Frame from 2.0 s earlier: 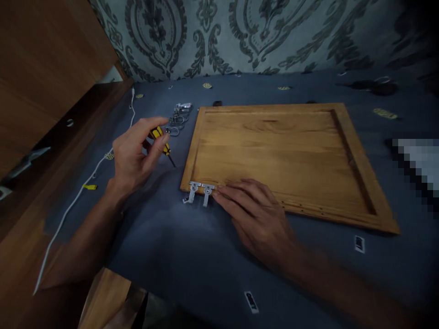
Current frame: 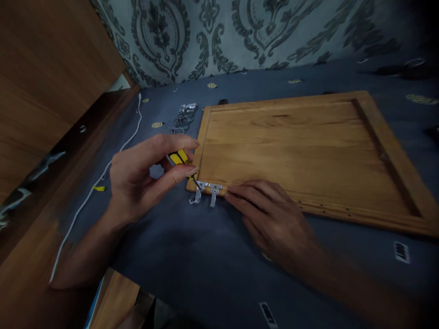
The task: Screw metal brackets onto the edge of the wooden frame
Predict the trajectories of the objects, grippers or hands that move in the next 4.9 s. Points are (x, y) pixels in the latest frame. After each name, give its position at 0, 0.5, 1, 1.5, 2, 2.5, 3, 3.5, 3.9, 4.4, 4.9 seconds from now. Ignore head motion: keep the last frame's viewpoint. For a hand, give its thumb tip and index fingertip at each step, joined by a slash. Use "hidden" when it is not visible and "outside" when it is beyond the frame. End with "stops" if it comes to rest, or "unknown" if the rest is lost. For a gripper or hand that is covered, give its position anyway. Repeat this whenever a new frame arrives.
left hand: (197, 165)/(206, 145) (195, 167)/(209, 146) (198, 167)/(205, 159) (201, 172)/(212, 154) (188, 156)/(191, 128) (188, 158)/(199, 135) (193, 163)/(207, 144) (192, 164)/(209, 146) (192, 169)/(211, 157) (192, 168)/(211, 158) (191, 170)/(213, 152)

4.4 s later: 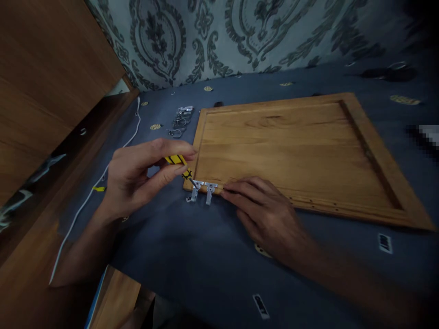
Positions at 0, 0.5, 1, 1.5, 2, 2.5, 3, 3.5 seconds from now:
yellow and black screwdriver: (182, 166) (183, 167) (179, 164) (178, 163) (180, 165) (182, 168) (176, 163) (155, 140)
left hand: (186, 166)/(201, 155) (185, 167)/(202, 150) (183, 163)/(194, 141) (184, 163)/(196, 140) (187, 168)/(197, 147) (192, 172)/(204, 160) (184, 162)/(185, 143) (157, 124)/(155, 123)

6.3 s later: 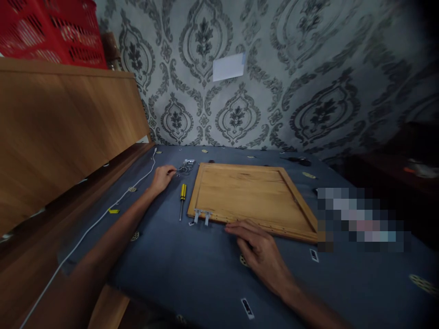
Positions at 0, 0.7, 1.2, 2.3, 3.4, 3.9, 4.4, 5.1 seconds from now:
metal hook bracket: (181, 170) (215, 235) (219, 224) stops
left hand: (180, 171)/(178, 169) (212, 229)/(205, 232) (205, 196)/(205, 197) (218, 234)/(218, 216) stops
right hand: (239, 235)/(222, 234) (224, 249)/(213, 248) (216, 233)/(218, 242) (217, 223)/(219, 236) (234, 223)/(224, 223) (233, 229)/(219, 223) (234, 232)/(217, 226) (234, 229)/(218, 226)

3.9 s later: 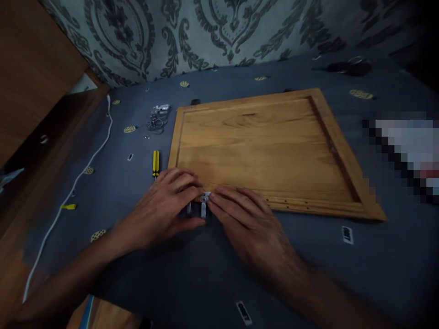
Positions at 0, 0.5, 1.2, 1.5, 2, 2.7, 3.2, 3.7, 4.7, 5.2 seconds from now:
left hand: (203, 218)/(205, 195) (204, 218)/(206, 196) (206, 219)/(205, 195) (207, 220)/(205, 196) (207, 220)/(204, 197) (205, 220)/(205, 195) (160, 162)/(161, 155) (163, 164)/(165, 162) (195, 223)/(194, 196) (196, 224)/(195, 195)

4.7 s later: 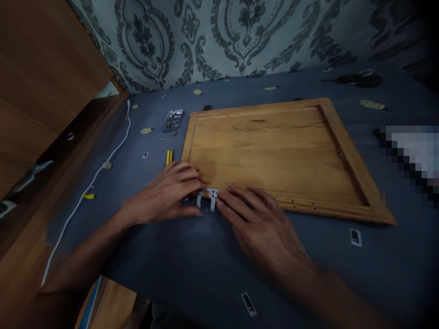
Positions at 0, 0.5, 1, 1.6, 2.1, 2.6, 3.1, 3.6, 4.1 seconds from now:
left hand: (205, 216)/(204, 192) (205, 216)/(205, 191) (177, 169)/(179, 159) (155, 152)/(161, 152) (160, 143)/(158, 135) (161, 143)/(157, 139) (158, 145)/(154, 146) (155, 145)/(154, 147) (208, 184)/(202, 190)

